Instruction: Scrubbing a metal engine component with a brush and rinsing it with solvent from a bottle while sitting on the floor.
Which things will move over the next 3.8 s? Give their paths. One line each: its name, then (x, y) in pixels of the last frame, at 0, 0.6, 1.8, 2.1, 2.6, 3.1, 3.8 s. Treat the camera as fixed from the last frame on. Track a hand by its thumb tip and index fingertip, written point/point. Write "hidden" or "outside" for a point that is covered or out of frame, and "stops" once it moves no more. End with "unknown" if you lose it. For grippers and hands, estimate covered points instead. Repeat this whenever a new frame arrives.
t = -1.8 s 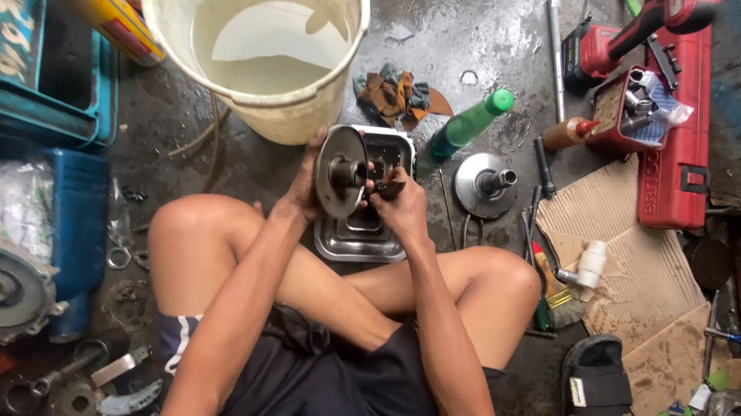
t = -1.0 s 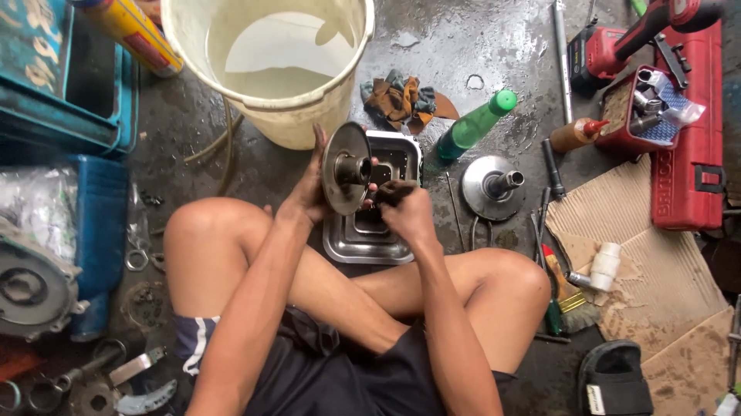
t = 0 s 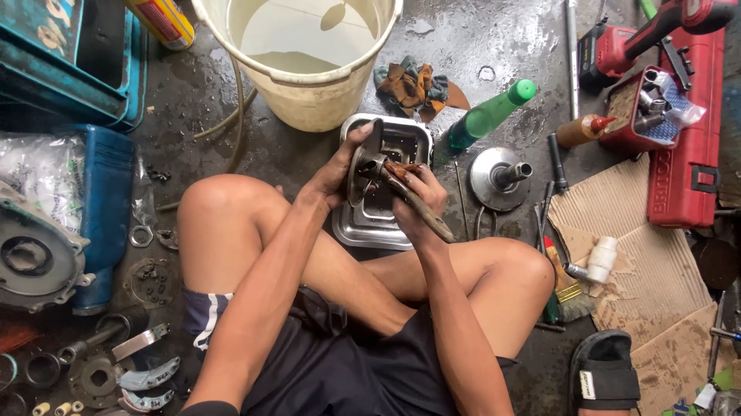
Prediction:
round metal pulley half: (364, 164) (365, 162) (359, 153) (358, 152) (356, 153) (353, 149) (370, 164)
dirty wooden-handled paintbrush: (411, 200) (408, 199) (439, 178) (417, 173) (402, 145) (391, 149) (407, 156)
left hand: (371, 123)/(389, 134) (360, 123)/(383, 132) (328, 108)/(376, 132) (332, 117)/(370, 121) (329, 115)/(362, 113) (319, 116)/(351, 111) (359, 145)/(380, 145)
right hand: (389, 175)/(385, 174) (390, 173)/(389, 171) (407, 168)/(420, 172) (396, 180)/(401, 173) (389, 181)/(399, 158) (387, 174)/(397, 163) (387, 191)/(382, 181)

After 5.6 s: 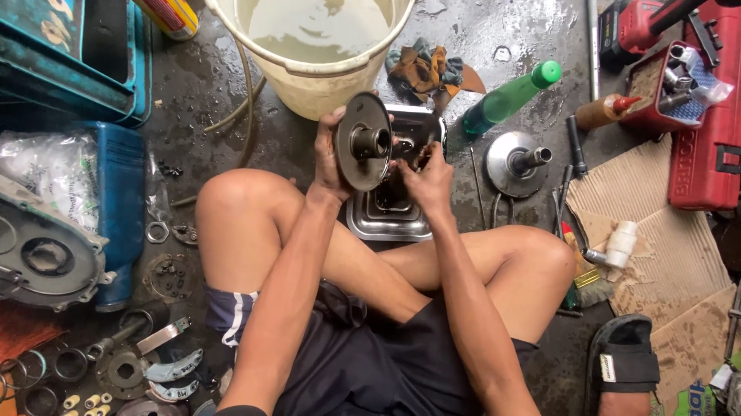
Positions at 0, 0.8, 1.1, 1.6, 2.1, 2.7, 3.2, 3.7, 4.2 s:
round metal pulley half: (364, 142) (373, 154) (372, 155) (390, 152) (386, 159) (395, 138) (379, 138) (371, 144) (378, 151)
dirty wooden-handled paintbrush: (426, 154) (428, 190) (441, 178) (459, 150) (469, 152) (394, 205) (392, 238) (410, 229) (462, 144)
left hand: (341, 107)/(363, 104) (363, 103)/(392, 116) (365, 105)/(382, 126) (366, 117)/(355, 143) (367, 115)/(375, 128) (356, 114)/(377, 123) (339, 111)/(358, 104) (337, 111)/(360, 107) (361, 119)/(377, 122)
right hand: (398, 172)/(416, 159) (398, 166)/(395, 165) (400, 166)/(404, 157) (426, 157)/(433, 160) (443, 147)/(453, 138) (370, 169)/(371, 166) (372, 213)/(364, 203) (396, 200)/(388, 187) (425, 142)/(431, 131)

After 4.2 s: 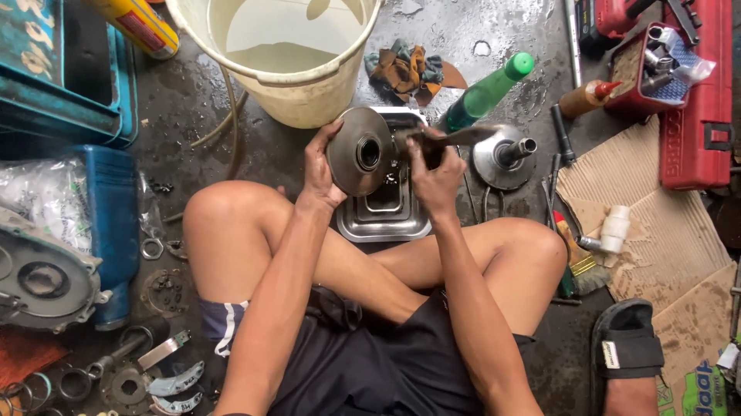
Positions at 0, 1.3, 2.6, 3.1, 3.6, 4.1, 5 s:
round metal pulley half: (361, 151) (354, 139) (369, 164) (362, 147) (353, 135) (369, 134) (356, 152)
dirty wooden-handled paintbrush: (442, 139) (401, 179) (448, 138) (449, 150) (415, 164) (370, 210) (416, 176)
left hand: (342, 121)/(358, 123) (323, 114)/(337, 113) (352, 139)/(365, 142) (326, 124)/(344, 119) (331, 125)/(345, 120) (329, 115)/(345, 117) (315, 122)/(333, 123)
right hand: (406, 139)/(411, 128) (384, 190)/(385, 179) (402, 151)/(407, 137) (399, 149)/(407, 144) (368, 146)/(376, 136) (343, 185)/(338, 174) (404, 189)/(403, 180)

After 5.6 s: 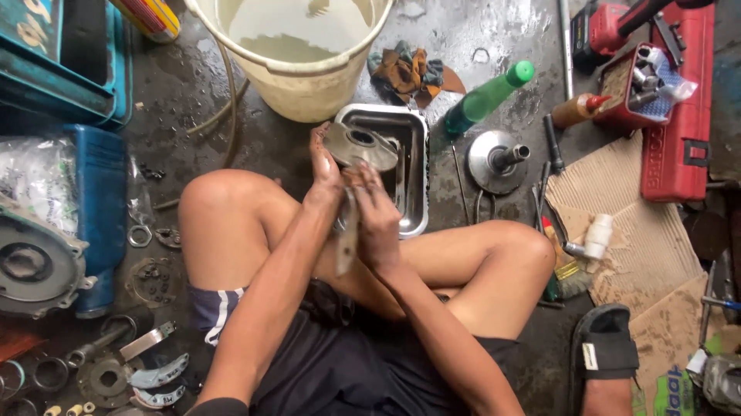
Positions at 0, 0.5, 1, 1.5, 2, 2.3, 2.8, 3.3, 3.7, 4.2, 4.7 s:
round metal pulley half: (360, 147) (359, 146) (359, 152) (372, 158) (371, 160) (368, 161) (380, 151) (372, 167) (370, 174) (370, 160) (364, 153)
dirty wooden-handled paintbrush: (348, 220) (346, 225) (408, 164) (423, 184) (409, 207) (402, 210) (451, 162) (437, 181) (414, 200) (368, 262) (408, 183)
left hand: (320, 126)/(331, 128) (324, 119)/(337, 118) (353, 165)/(355, 129) (363, 198)/(389, 140) (368, 188)/(390, 154) (369, 193)/(387, 162) (380, 167)/(389, 147) (386, 185)/(396, 158) (362, 133)/(396, 147) (322, 117)/(354, 118) (319, 107)/(357, 114)
right hand: (352, 192)/(345, 181) (346, 190)/(339, 181) (393, 181)/(393, 167) (390, 159)/(387, 149) (390, 160)/(380, 159) (383, 161)/(374, 158) (409, 153)/(412, 137) (398, 150)/(387, 147) (380, 186)/(368, 158) (340, 208)/(337, 202) (405, 183)/(397, 186)

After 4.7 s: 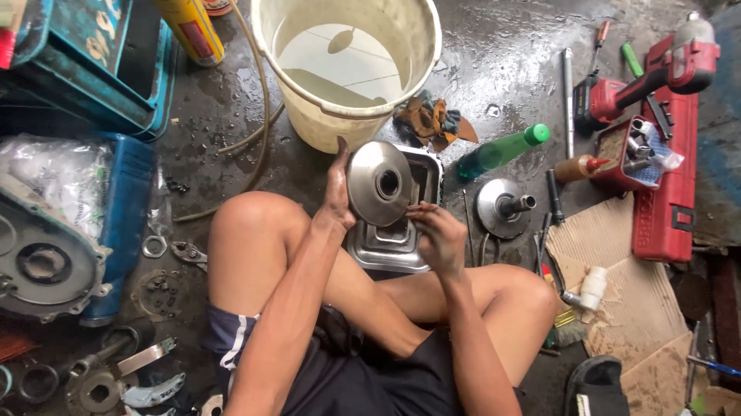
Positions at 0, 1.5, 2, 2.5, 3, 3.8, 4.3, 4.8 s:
round metal pulley half: (380, 184) (388, 197) (399, 197) (374, 184) (358, 173) (367, 174) (380, 176) (370, 173)
dirty wooden-handled paintbrush: (419, 216) (462, 196) (473, 187) (423, 194) (385, 243) (437, 206) (434, 196) (382, 257)
left hand: (343, 138)/(376, 147) (370, 216)/(399, 181) (371, 214)/(394, 192) (346, 162)/(362, 158) (322, 159)/(335, 151) (329, 157)/(344, 152) (345, 172)/(353, 169) (332, 170)/(346, 158)
right hand: (417, 216)/(408, 218) (421, 179)/(421, 173) (428, 174)/(428, 169) (405, 201)/(408, 204) (379, 202)/(384, 196) (409, 191)/(410, 182) (414, 194)/(418, 186) (368, 223)/(367, 215)

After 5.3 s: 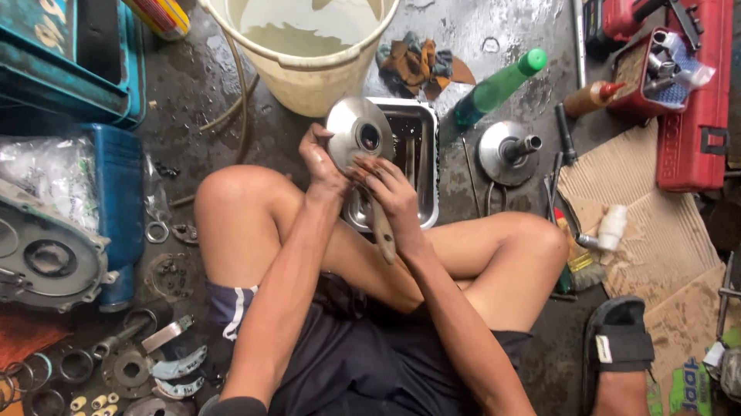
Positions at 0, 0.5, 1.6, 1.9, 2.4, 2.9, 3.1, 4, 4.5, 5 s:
round metal pulley half: (360, 135) (361, 144) (364, 167) (367, 175) (367, 169) (365, 151) (373, 154) (356, 145) (358, 132) (365, 132)
dirty wooden-handled paintbrush: (377, 214) (373, 217) (438, 183) (434, 169) (442, 170) (448, 158) (457, 144) (410, 192) (380, 182) (385, 167)
left hand: (323, 141)/(335, 129) (335, 150)/(337, 150) (358, 152)/(372, 144) (355, 154)/(363, 156) (349, 146)/(354, 147) (342, 145)/(352, 135) (340, 152)/(349, 144) (320, 129)/(337, 121) (339, 133)/(348, 140) (360, 143)/(371, 143)
right hand: (365, 187)/(363, 181) (362, 193)/(358, 186) (391, 179)/(385, 175) (415, 178)/(405, 167) (401, 177)/(401, 161) (397, 158)/(403, 144) (401, 147)/(410, 137) (389, 173)/(386, 167) (363, 160)/(360, 153) (373, 154)/(371, 149)

